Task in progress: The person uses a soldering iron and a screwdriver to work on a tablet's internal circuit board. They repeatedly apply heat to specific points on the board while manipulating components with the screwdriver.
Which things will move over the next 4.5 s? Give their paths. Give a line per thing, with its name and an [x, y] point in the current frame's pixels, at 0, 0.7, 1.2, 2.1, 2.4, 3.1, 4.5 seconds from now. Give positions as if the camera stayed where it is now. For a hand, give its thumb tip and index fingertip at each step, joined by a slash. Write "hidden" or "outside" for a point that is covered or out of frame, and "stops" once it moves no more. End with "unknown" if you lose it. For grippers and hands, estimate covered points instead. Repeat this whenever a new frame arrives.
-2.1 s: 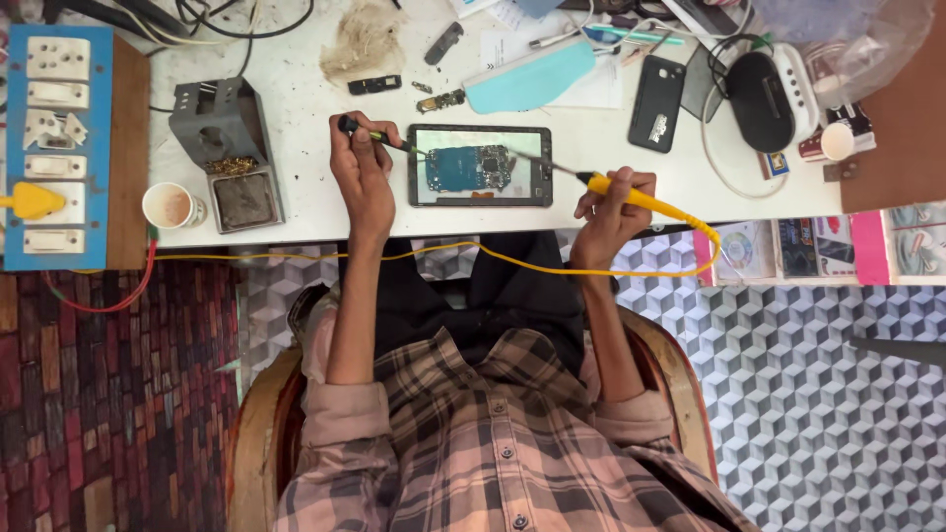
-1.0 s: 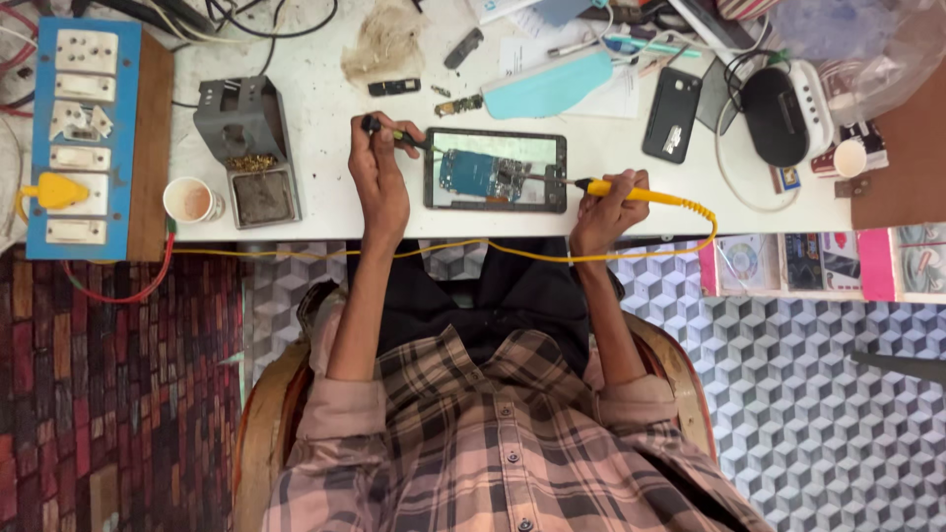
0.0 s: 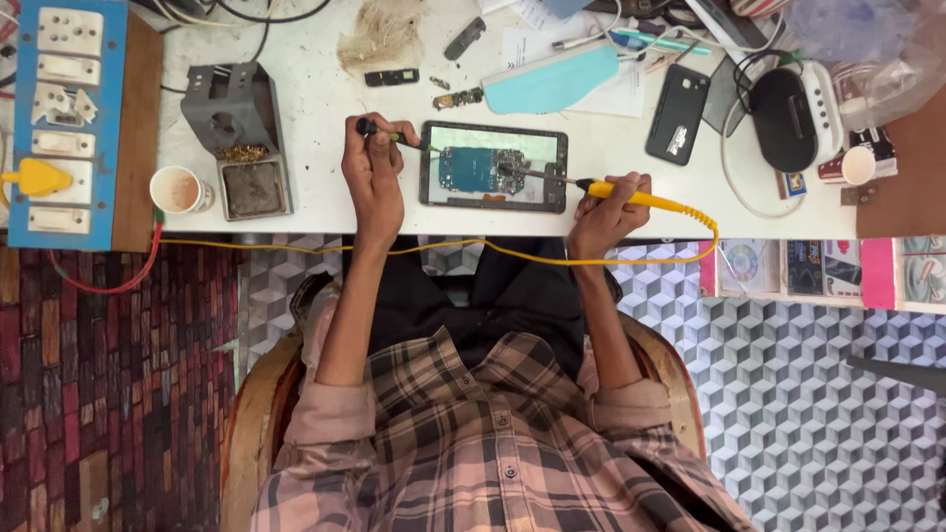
yellow soldering iron: [618, 192] [595, 179] [615, 177] [634, 178] [627, 180] [613, 188] [566, 182]
right hand: [636, 172]/[611, 186] [604, 156]/[592, 178] [637, 162]/[612, 168] [661, 167]/[629, 171] [649, 167]/[623, 169] [632, 169]/[609, 180] [554, 154]/[567, 186]

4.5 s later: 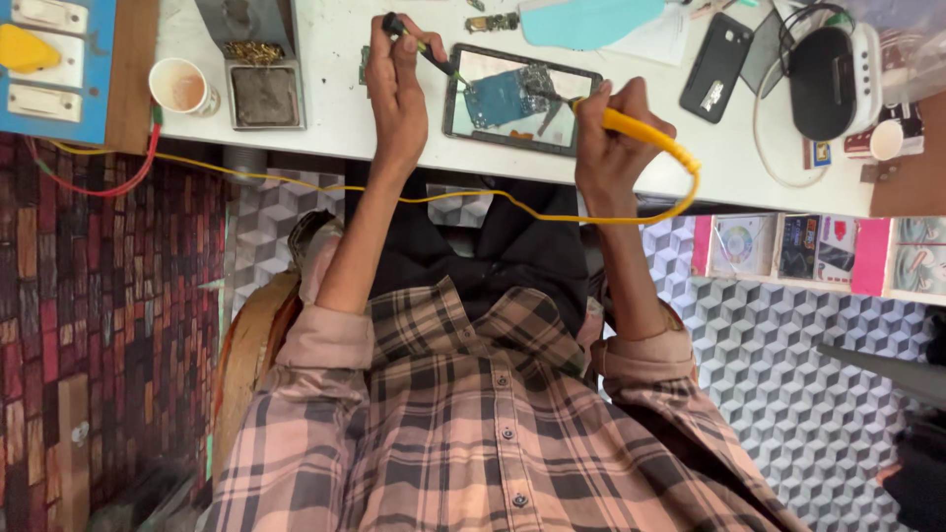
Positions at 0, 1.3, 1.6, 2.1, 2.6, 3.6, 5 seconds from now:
yellow soldering iron: [609, 118] [655, 60] [657, 89] [666, 128] [648, 139] stops
left hand: [404, 43]/[421, 51] [399, 43]/[416, 38] stops
right hand: [601, 85]/[609, 123] [671, 25]/[659, 73] [679, 53]/[660, 94] [693, 109]/[661, 128] [672, 117]/[644, 135] [674, 113]/[650, 129] [674, 119]/[642, 134]

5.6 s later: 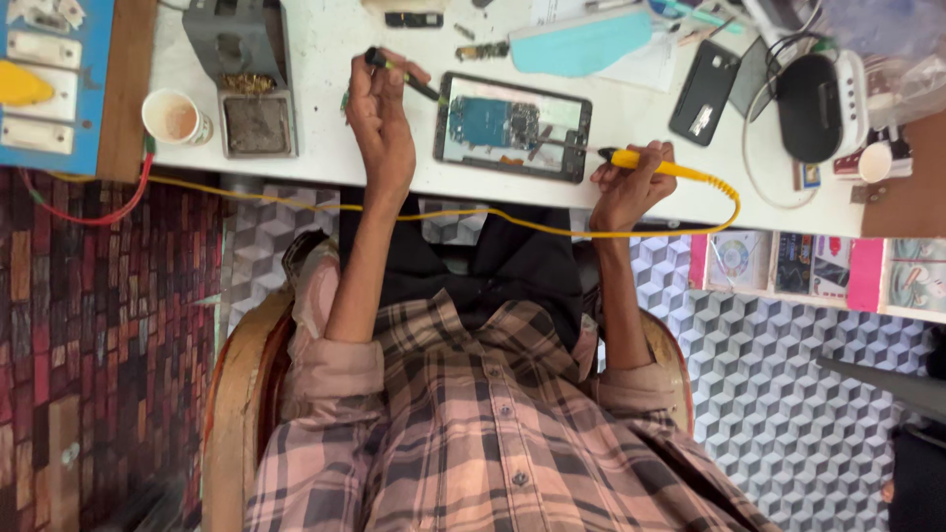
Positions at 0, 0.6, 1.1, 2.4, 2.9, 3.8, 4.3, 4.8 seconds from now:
yellow soldering iron: [636, 161] [630, 169] [638, 161] [602, 153] [601, 171] [659, 163] [653, 152] [642, 150]
right hand: [659, 138]/[633, 156] [656, 145]/[630, 160] [655, 138]/[638, 161] [570, 117]/[591, 162] [552, 167]/[576, 158] [673, 148]/[657, 152] [668, 139]/[652, 146] [656, 132]/[638, 146]

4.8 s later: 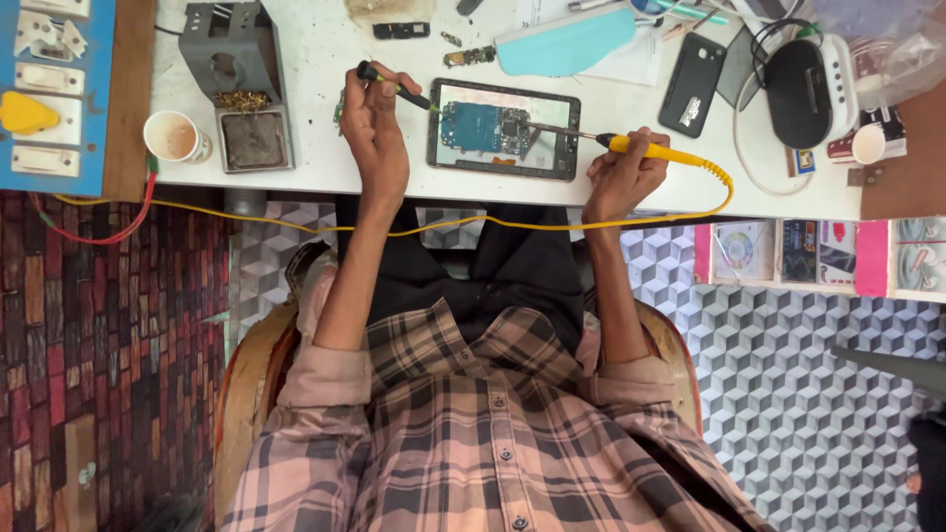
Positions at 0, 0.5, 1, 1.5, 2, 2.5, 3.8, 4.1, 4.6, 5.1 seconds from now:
yellow soldering iron: [636, 146] [637, 145] [640, 145] [641, 147] [640, 154] [640, 151] [640, 156] [619, 137] [604, 130] [654, 135]
right hand: [648, 128]/[631, 142] [652, 126]/[633, 140] [657, 130]/[635, 141] [657, 132]/[637, 143] [658, 136]/[637, 149] [658, 138]/[638, 150] [653, 138]/[635, 151] [626, 115]/[620, 141] [591, 96]/[599, 140] [674, 118]/[649, 132]

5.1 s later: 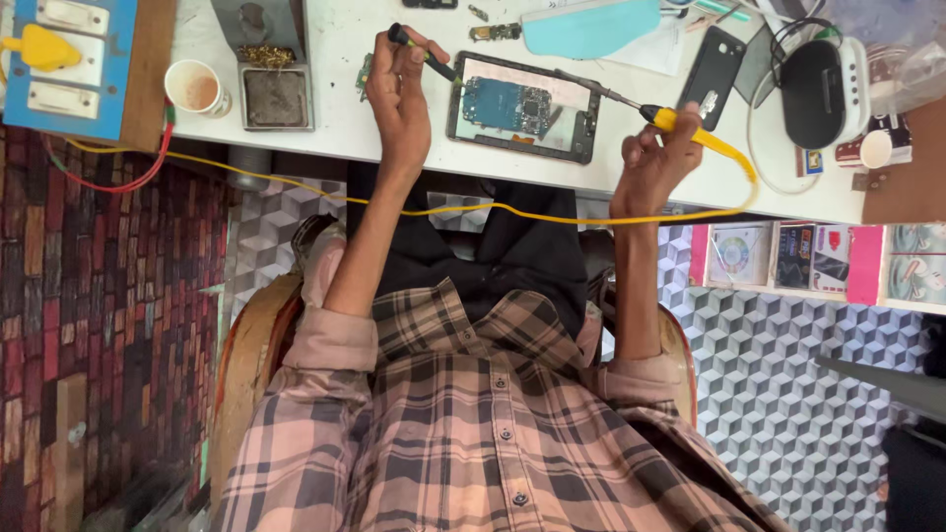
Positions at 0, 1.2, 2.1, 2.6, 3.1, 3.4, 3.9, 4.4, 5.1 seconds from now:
yellow soldering iron: [677, 124] [658, 130] [650, 130] [653, 130] [651, 131] [647, 129] [627, 87] [632, 104] [636, 88]
right hand: [699, 108]/[673, 121] [673, 113]/[653, 125] [669, 114]/[647, 131] [672, 113]/[650, 128] [669, 115]/[650, 137] [666, 101]/[647, 129] [619, 52]/[624, 100] [618, 74]/[621, 104] [627, 63]/[645, 90]

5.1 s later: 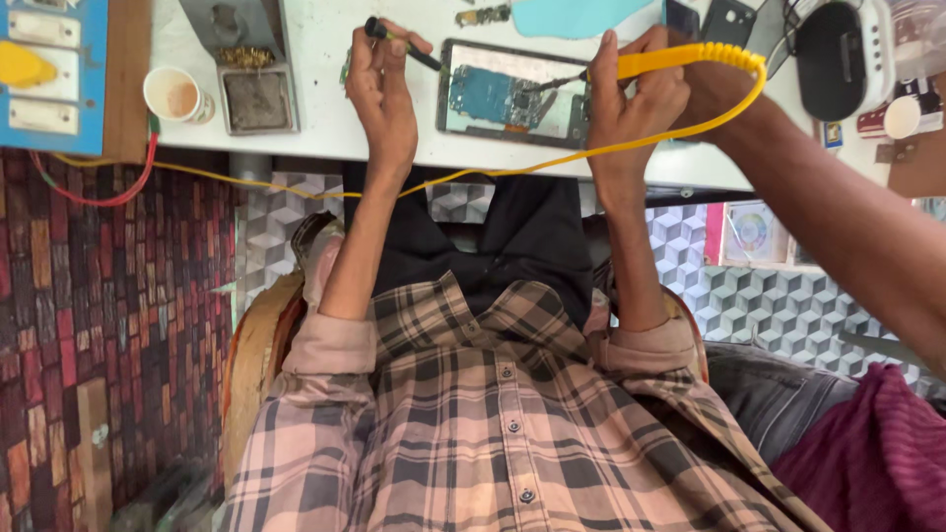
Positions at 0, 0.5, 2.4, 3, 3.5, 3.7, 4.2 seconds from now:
yellow soldering iron: [624, 65] [615, 44] [646, 8] [620, 63] [665, 71] [697, 58] [679, 79]
black and green screwdriver: [408, 49] [417, 45] [452, 39] [452, 39] [452, 39] [419, 38] [442, 35]
blue circuit board: [495, 98] [499, 94] hidden [519, 78] stops
dark smartphone with teal edge: [681, 30] [681, 30] [766, 46] stops
left hand: [398, 43]/[407, 39] [403, 43]/[411, 39] [657, 26]/[642, 2] [664, 70]/[655, 35] [458, 55]/outside [372, 70]/[411, 15] [418, 56]/[406, 43]
right hand: [613, 38]/[634, 67] [586, 15]/[603, 55] [733, 74]/[807, 62] [591, 83]/[626, 65] [673, 38]/[659, 40] [708, 55]/[705, 34] [691, 78]/[681, 59]

